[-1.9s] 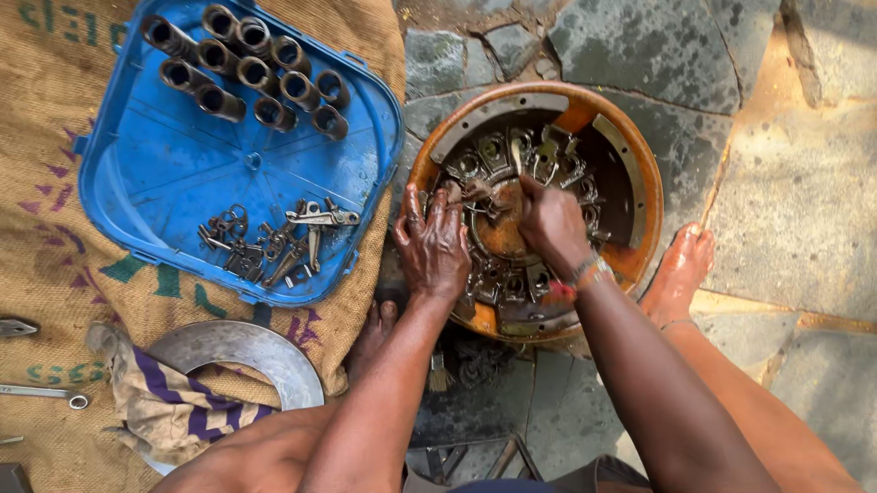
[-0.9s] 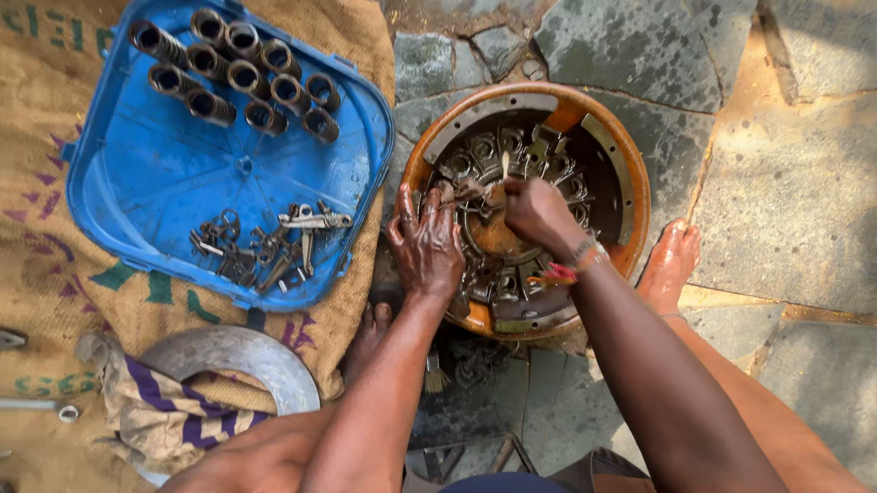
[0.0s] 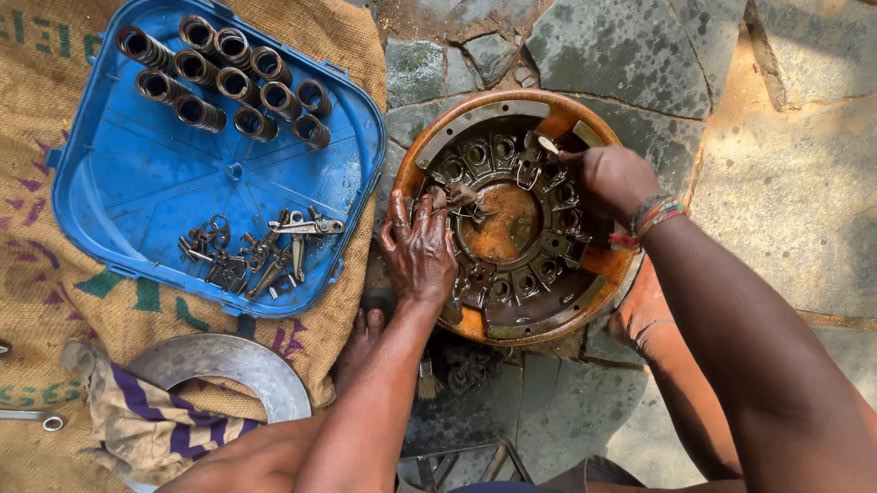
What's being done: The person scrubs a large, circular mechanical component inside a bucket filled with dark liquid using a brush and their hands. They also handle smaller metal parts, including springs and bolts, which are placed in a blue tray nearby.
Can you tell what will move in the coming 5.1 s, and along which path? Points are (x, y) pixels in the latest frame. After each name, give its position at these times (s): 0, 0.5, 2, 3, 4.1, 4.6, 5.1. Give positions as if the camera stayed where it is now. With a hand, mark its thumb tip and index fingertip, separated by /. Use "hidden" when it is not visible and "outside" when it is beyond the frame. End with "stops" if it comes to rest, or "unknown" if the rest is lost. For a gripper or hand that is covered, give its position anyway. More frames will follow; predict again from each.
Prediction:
small scrubbing brush with cream handle: (554, 148) (544, 180) (592, 178) (619, 182) (546, 219) (607, 205) (531, 235)
left hand: (448, 231)/(439, 207) (447, 227)/(437, 201) (449, 226)/(440, 202) (459, 231)/(449, 198) (551, 221)/(547, 186) (597, 225)/(595, 208) (530, 253)/(522, 241)
right hand: (573, 172)/(569, 176) (550, 211)/(545, 195) (602, 191)/(620, 207) (625, 212)/(644, 224) (565, 273)/(558, 237) (620, 259)/(619, 220) (583, 284)/(563, 260)

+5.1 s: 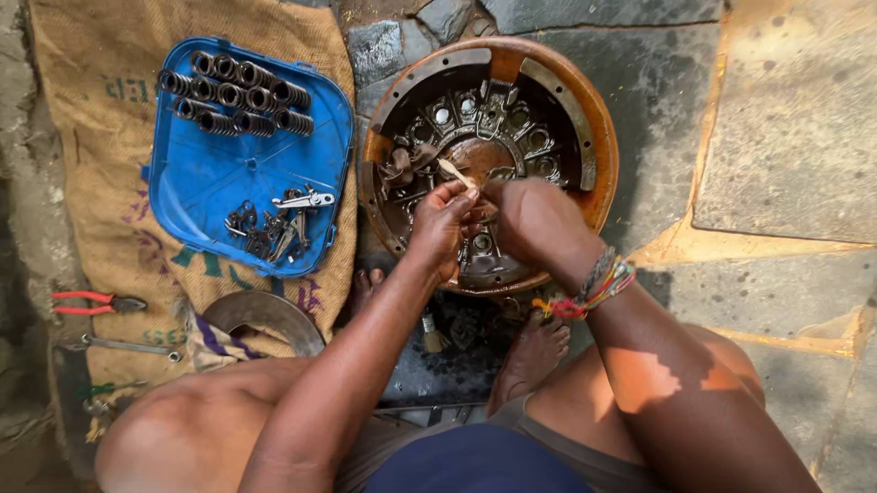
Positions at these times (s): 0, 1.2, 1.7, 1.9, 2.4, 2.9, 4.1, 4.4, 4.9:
small scrubbing brush with cream handle: (459, 175) (403, 294) (441, 224) hidden hidden hidden hidden hidden hidden
left hand: (473, 196)/(473, 187) (205, 171)/(238, 150) (181, 176)/(214, 147) (188, 175)/(224, 152) (200, 186)/(213, 150) (217, 179)/(226, 148) (143, 188)/(158, 153) (127, 184)/(154, 146) (122, 179)/(152, 143)
right hand: (505, 213)/(488, 193) (413, 290)/(409, 281) (459, 235)/(456, 237) (428, 229)/(446, 241) (440, 238)/(453, 225) (397, 205)/(406, 193) (410, 174)/(407, 175) (401, 162)/(387, 158) (393, 182)/(380, 175)

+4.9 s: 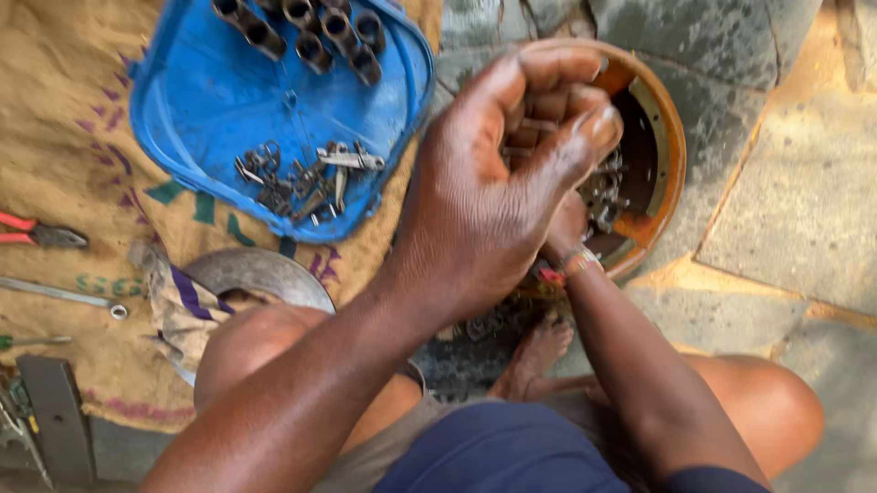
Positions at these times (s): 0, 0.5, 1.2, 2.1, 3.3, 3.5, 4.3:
left hand: (613, 138)/(598, 91) (621, 155)/(609, 92) (624, 158)/(611, 101) (607, 157)/(598, 93) (597, 157)/(587, 95) (594, 161)/(579, 100) (614, 176)/(602, 104)
right hand: (565, 166)/(528, 150) (565, 173)/(538, 150) (542, 186)/(540, 167) (530, 137)/(526, 120) (539, 170)/(526, 158) (532, 182)/(537, 179) (538, 173)/(527, 147)

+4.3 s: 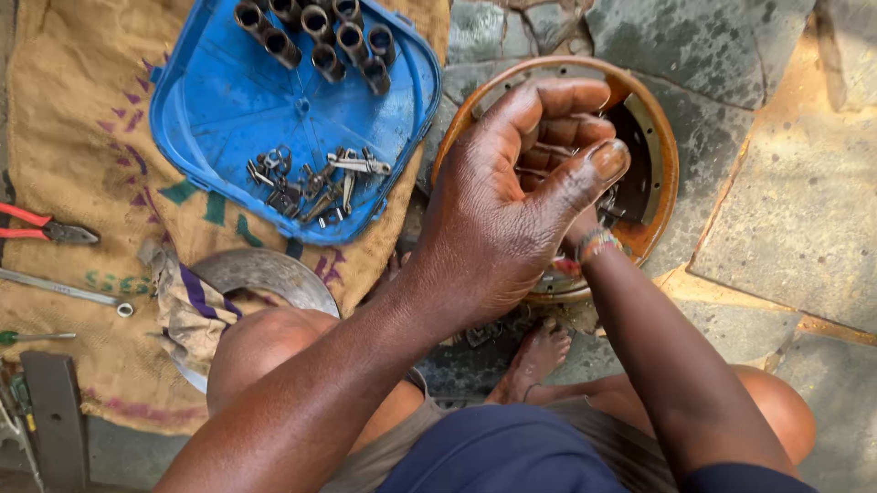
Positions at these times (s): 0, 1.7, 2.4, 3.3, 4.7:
small scrubbing brush with cream handle: hidden (468, 181) (477, 175) (511, 189) (473, 179)
left hand: (608, 161)/(596, 103) (610, 108)/(604, 51) (580, 91)/(573, 36) (617, 119)/(608, 66) (606, 122)/(605, 74)
right hand: (535, 180)/(524, 156) (510, 191)/(514, 184) (503, 197)/(496, 211) (546, 219)/(526, 209) (470, 200)/(465, 190)

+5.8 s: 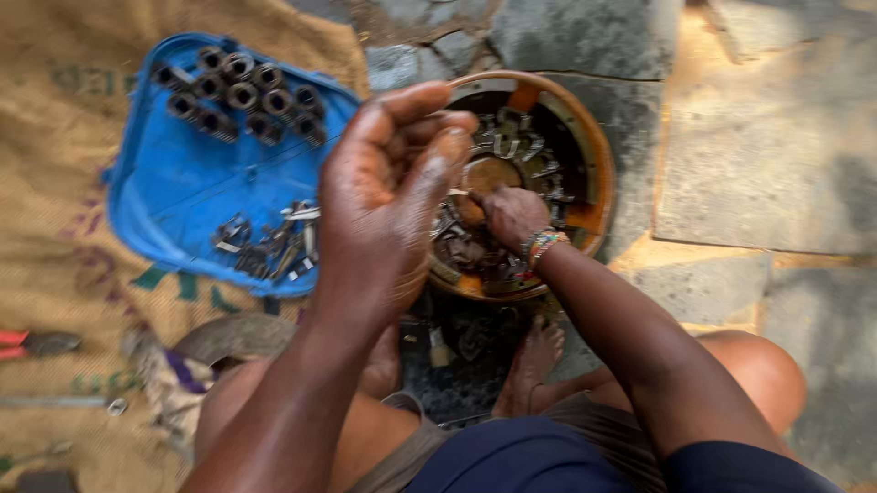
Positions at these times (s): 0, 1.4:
left hand: (457, 135)/(447, 86) (464, 113)/(448, 75)
right hand: (492, 208)/(477, 195) (471, 215)/(467, 210)

